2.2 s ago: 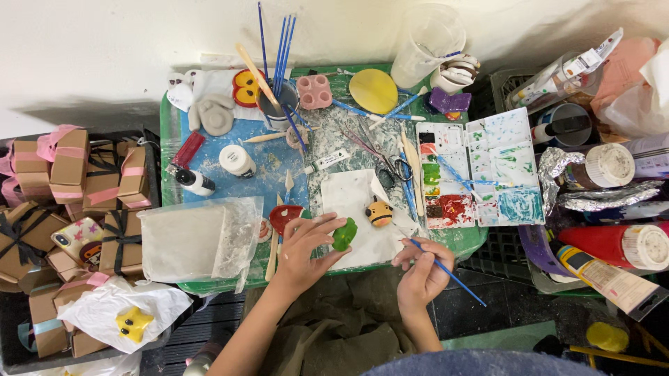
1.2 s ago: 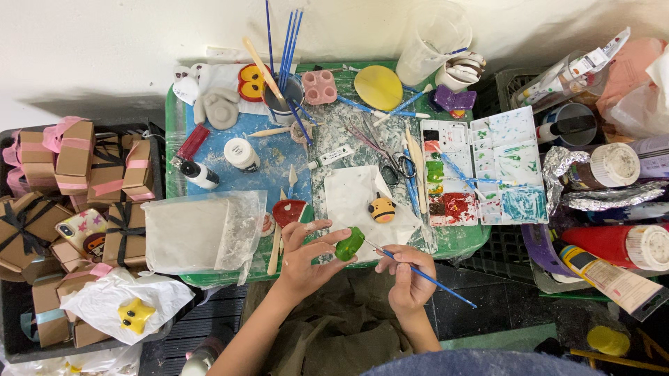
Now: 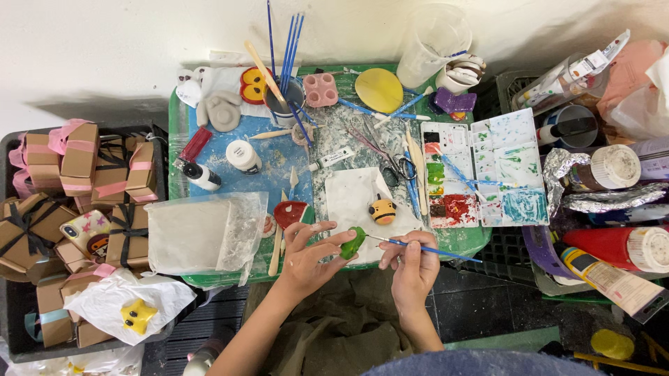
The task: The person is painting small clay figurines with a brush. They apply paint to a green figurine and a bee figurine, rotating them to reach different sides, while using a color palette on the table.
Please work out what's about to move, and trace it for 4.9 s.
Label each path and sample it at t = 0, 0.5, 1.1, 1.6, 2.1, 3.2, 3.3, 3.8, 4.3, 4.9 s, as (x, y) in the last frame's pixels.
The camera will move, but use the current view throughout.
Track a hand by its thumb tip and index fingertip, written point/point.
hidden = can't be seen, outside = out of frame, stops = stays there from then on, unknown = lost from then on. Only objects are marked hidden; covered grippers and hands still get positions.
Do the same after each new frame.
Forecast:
green clay figurine: (352, 242) (351, 242) (312, 217) (309, 219) (299, 242) (204, 78) (202, 82) (207, 92) (312, 182) (352, 214)
thin blue paintbrush: (426, 249) (426, 250) (448, 248) (448, 247) (442, 244) (437, 237) (435, 237) (435, 242) (444, 244) (439, 226)
left hand: (347, 256)/(333, 252) (348, 254)/(334, 250) (311, 236)/(293, 207) (308, 239)/(290, 206) (302, 265)/(281, 232) (187, 63)/(199, 75) (179, 62)/(202, 76) (185, 71)/(207, 88) (287, 174)/(329, 184) (330, 208)/(358, 213)
right hand: (414, 243)/(406, 240) (410, 244)/(404, 242) (441, 242)/(433, 237) (440, 240)/(432, 236) (433, 237)/(426, 235) (424, 228)/(415, 230) (423, 230)/(414, 230) (424, 233)/(414, 234) (422, 232)/(419, 234) (401, 220)/(400, 221)

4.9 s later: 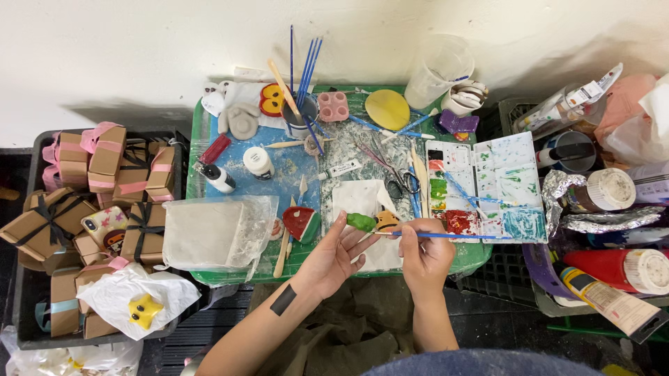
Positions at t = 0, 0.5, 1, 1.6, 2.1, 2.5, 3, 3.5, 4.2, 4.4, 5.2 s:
green clay figurine: (361, 221) (363, 222) (364, 221) (360, 219) (330, 208) (312, 193) (236, 113) (253, 92) (260, 148) (260, 148) (299, 194)
thin blue paintbrush: (443, 235) (442, 232) (444, 232) (467, 244) (494, 268) (489, 268) (484, 263) (481, 263) (481, 268) (481, 267) (475, 265)
left hand: (340, 214)/(366, 221) (343, 213)/(365, 224) (343, 213)/(367, 223) (339, 211)/(362, 220) (323, 210)/(315, 182) (321, 212)/(296, 165) (237, 129)/(228, 85) (258, 113)/(243, 65) (255, 168)/(249, 122) (253, 167)/(249, 123) (292, 218)/(293, 173)
right hand: (407, 228)/(406, 229) (410, 223)/(407, 225) (409, 223)/(409, 225) (438, 230)/(439, 231) (477, 254)/(469, 255) (470, 254)/(466, 255) (465, 251)/(458, 251) (466, 252)/(460, 253) (462, 255)/(457, 254) (461, 254)/(456, 254) (457, 253)/(451, 254)

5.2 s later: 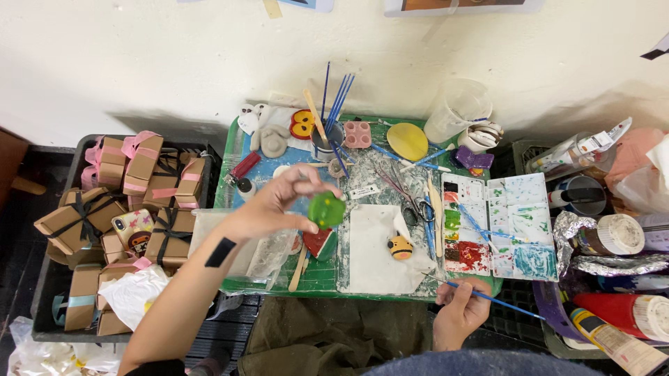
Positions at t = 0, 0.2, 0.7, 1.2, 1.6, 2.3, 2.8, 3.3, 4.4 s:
green clay figurine: (326, 210) (343, 239) (351, 253) (353, 254) (352, 252) (349, 247) (349, 244) (350, 239) (348, 238)
thin blue paintbrush: (486, 297) (479, 292) (441, 289) (437, 288) (437, 286) (429, 291) (429, 295) (417, 295) (418, 290)
left hand: (316, 233)/(322, 191) (331, 259)/(337, 216) (338, 274)/(345, 229) (341, 278)/(348, 231) (340, 274)/(348, 230) (340, 266)/(345, 224) (339, 264)/(344, 222) (340, 261)/(339, 219) (340, 259)/(339, 218)
right hand: (468, 283)/(463, 283) (463, 279)/(461, 279) (412, 275)/(419, 268) (404, 272)/(413, 265) (405, 270)/(414, 264) (392, 274)/(403, 269) (392, 277)/(402, 272) (384, 279)/(394, 276) (386, 276)/(395, 273)

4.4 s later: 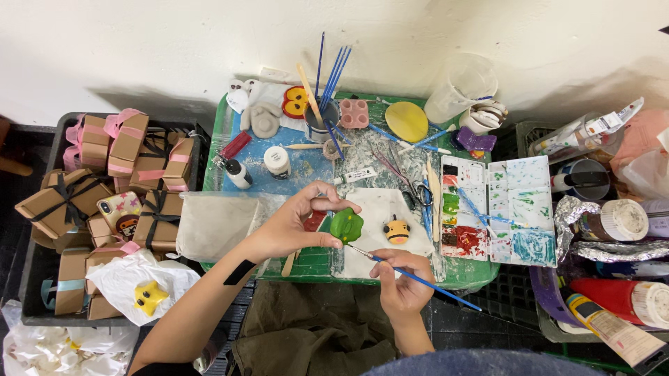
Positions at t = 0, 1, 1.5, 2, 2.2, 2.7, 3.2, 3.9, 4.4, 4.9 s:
green clay figurine: (346, 226) (342, 221) (329, 214) (340, 228) (343, 229) (343, 223) (348, 228) (361, 234) (366, 229) (368, 229)
thin blue paintbrush: (416, 278) (423, 277) (438, 271) (436, 273) (435, 273) (426, 275) (420, 263) (489, 227) (496, 222) (436, 254)
left hand: (337, 246)/(337, 205) (334, 240)/(333, 200) (317, 224)/(322, 193) (330, 246)/(335, 208) (334, 248)/(336, 210) (344, 245)/(339, 211) (350, 248)/(352, 213) (365, 250)/(353, 225) (371, 242)/(364, 216) (373, 244)/(364, 216)
right hand: (385, 263)/(394, 260) (394, 265)/(403, 259) (415, 260)/(421, 259) (412, 262)/(418, 261) (412, 262)/(417, 261) (398, 263)/(405, 259) (398, 250)/(400, 249) (486, 220)/(486, 222) (471, 211)/(472, 215) (419, 246)/(415, 246)

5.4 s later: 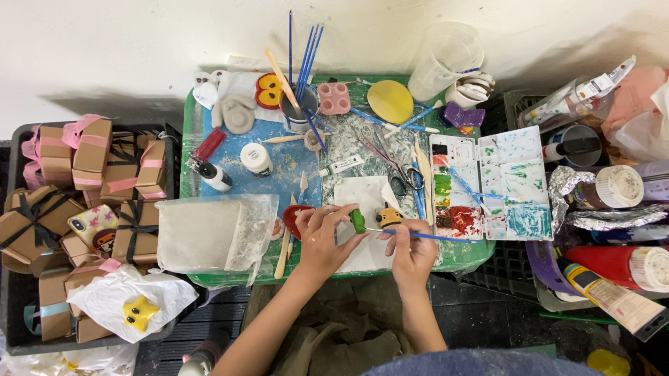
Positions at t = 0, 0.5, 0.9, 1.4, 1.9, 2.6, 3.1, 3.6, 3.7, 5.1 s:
left hand: (365, 232)/(353, 207) (366, 233)/(352, 207) (366, 233)/(351, 210) (364, 233)/(351, 209) (366, 234)/(352, 209) (367, 235)/(353, 206) (366, 232)/(350, 213) (365, 233)/(350, 212) (365, 232)/(350, 213) (366, 240)/(342, 223)

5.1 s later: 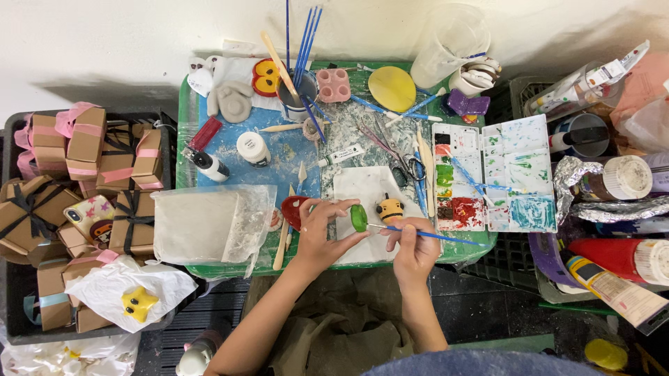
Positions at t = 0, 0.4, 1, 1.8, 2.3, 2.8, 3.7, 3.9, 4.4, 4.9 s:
green clay figurine: (359, 217) (358, 218) (345, 216) (319, 219) (205, 79) hidden hidden hidden (234, 75) (234, 75)
thin blue paintbrush: (425, 234) (427, 236) (440, 232) (436, 231) (432, 229) (430, 230) (425, 230) (424, 228) (428, 230) (429, 234)
left hand: (366, 233)/(341, 216) (366, 234)/(345, 213) (347, 235)/(325, 208) (322, 234)/(302, 208) (222, 97)/(196, 60) (229, 66)/(231, 59) (253, 54)/(254, 46) (239, 58)/(239, 61) (165, 192)/(150, 179) (165, 231)/(151, 222)
right hand: (411, 226)/(401, 226) (412, 228)/(401, 227) (439, 225)/(426, 227) (436, 224)/(423, 228) (429, 224)/(418, 228) (424, 226)/(413, 228) (418, 225)/(407, 227) (417, 223)/(406, 226) (421, 224)/(410, 226) (422, 226)/(411, 230)

